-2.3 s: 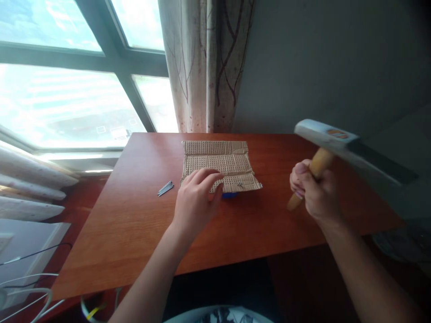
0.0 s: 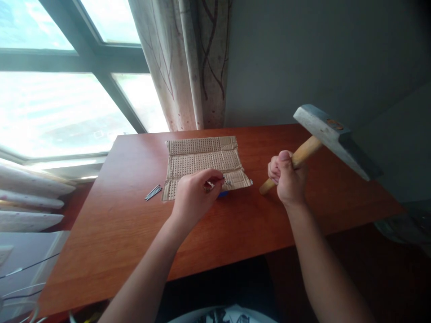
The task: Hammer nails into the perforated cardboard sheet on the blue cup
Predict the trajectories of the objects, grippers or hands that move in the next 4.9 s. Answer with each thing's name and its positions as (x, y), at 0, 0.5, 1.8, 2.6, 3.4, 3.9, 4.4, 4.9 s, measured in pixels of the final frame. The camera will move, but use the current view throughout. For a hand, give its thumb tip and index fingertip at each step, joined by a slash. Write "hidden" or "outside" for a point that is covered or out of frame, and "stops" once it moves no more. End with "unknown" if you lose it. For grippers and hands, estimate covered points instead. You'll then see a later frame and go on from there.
hammer with wooden handle: (309, 148) (310, 148) (262, 170) (250, 176) (251, 171) (252, 175) (244, 180) (249, 176)
right hand: (284, 152)/(284, 173) (284, 152)/(284, 173) (267, 185)/(284, 197) (255, 189)/(269, 202) (257, 186)/(274, 200) (255, 189)/(270, 203) (251, 193)/(263, 205) (254, 189)/(269, 202)

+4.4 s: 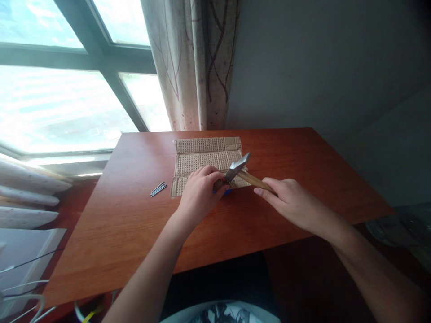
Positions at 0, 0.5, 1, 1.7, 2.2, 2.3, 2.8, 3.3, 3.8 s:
hammer with wooden handle: (249, 178) (254, 174) (250, 180) (314, 144) (313, 148) (313, 148) (317, 151) (318, 153) (320, 153)
steel nail: hidden hidden hidden hidden hidden (159, 187) (161, 164) (227, 177) (226, 177)
left hand: (226, 187)/(227, 182) (227, 187)/(226, 182) (226, 187)/(226, 180) (165, 174)/(166, 168) (157, 187)/(158, 187) (158, 186)/(157, 190) (166, 168)/(161, 163) (224, 180)/(226, 180) (222, 180)/(224, 179)
right hand: (256, 190)/(266, 201) (258, 186)/(272, 199) (255, 192)/(267, 203) (292, 143)/(293, 167) (291, 149)/(288, 168) (291, 150)/(288, 168) (293, 150)/(290, 171) (294, 152)/(292, 172) (296, 152)/(293, 172)

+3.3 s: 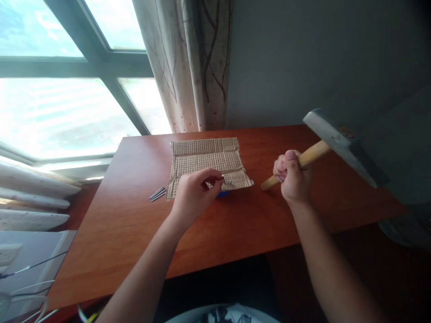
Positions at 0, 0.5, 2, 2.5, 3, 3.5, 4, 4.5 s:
hammer with wooden handle: (316, 152) (318, 152) (259, 165) (247, 171) (252, 169) (245, 175) (249, 168) (243, 176)
right hand: (290, 152)/(290, 172) (292, 152)/(291, 172) (260, 179)/(275, 189) (253, 186)/(274, 198) (255, 183)/(275, 199) (250, 186)/(269, 201) (252, 181)/(273, 197) (248, 187)/(267, 202)

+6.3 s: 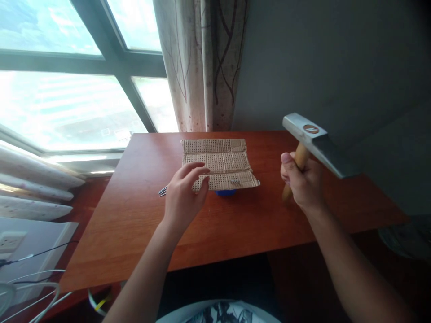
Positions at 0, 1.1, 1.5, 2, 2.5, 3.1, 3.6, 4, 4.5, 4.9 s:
hammer with wooden handle: (302, 153) (317, 152) (320, 154) (319, 155) (320, 154) (315, 155) (261, 168) (253, 173) (253, 172) (257, 169)
steel nail: hidden (169, 188) (209, 192) (229, 177) stops
left hand: (205, 178)/(209, 173) (169, 197)/(168, 201) (210, 200)/(208, 195) (226, 181)/(226, 180) stops
right hand: (284, 157)/(290, 176) (293, 153)/(294, 174) (294, 155)/(294, 176) (292, 156)/(293, 176) (295, 155)/(295, 176) (291, 155)/(291, 176) (263, 181)/(276, 192) (258, 185)/(273, 199) stops

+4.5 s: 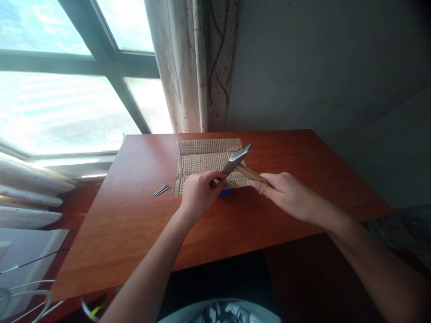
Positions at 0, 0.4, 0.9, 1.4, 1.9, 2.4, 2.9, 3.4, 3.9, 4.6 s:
hammer with wooden handle: (248, 171) (251, 168) (247, 174) (245, 175) (246, 177) (261, 162) (305, 151) (307, 152) stops
steel nail: hidden hidden hidden hidden hidden hidden hidden hidden (164, 188) (211, 179)
left hand: (222, 182)/(224, 182) (221, 182)/(223, 182) (221, 183)/(222, 179) (221, 187)/(222, 180) (221, 187)/(221, 179) (220, 187)/(221, 180) (160, 183)/(161, 180) (163, 190)/(163, 193) (163, 190)/(162, 194) (209, 184)/(209, 180)
right hand: (250, 183)/(267, 197) (252, 181)/(269, 196) (251, 184)/(266, 197) (250, 184)/(264, 198) (248, 187)/(259, 200) (259, 175)/(272, 187) (286, 151)/(286, 170) (285, 152)/(286, 172) (283, 153)/(285, 174) (283, 155)/(286, 176)

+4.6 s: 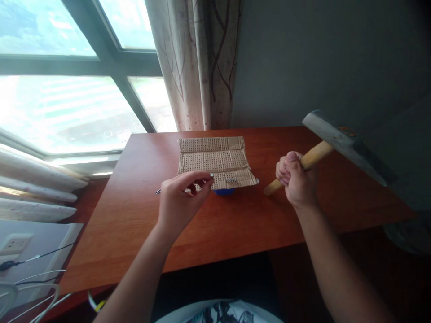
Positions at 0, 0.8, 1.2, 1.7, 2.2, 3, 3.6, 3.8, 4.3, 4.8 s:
hammer with wooden handle: (319, 152) (323, 153) (323, 153) (325, 153) (326, 153) (271, 162) (249, 168) (250, 168) (253, 166) (249, 174)
steel nail: (212, 178) (224, 177) (224, 177) (224, 177) (224, 177) (225, 178) (225, 177) (225, 177) (225, 177) (223, 180)
left hand: (210, 183)/(210, 180) (222, 180)/(223, 180) (221, 180)/(223, 180) (222, 180)/(223, 180) (221, 180)/(222, 180) (220, 181)/(223, 181) (221, 181)/(224, 179) (221, 181)/(224, 179) (221, 181)/(224, 179) (217, 183)/(220, 179)
right hand: (289, 153)/(293, 175) (293, 153)/(294, 175) (293, 152)/(295, 175) (294, 153)/(295, 176) (296, 153)/(296, 174) (263, 172)/(278, 186) (252, 181)/(265, 192) (252, 181)/(265, 193) (253, 181)/(267, 195) (252, 184)/(263, 197)

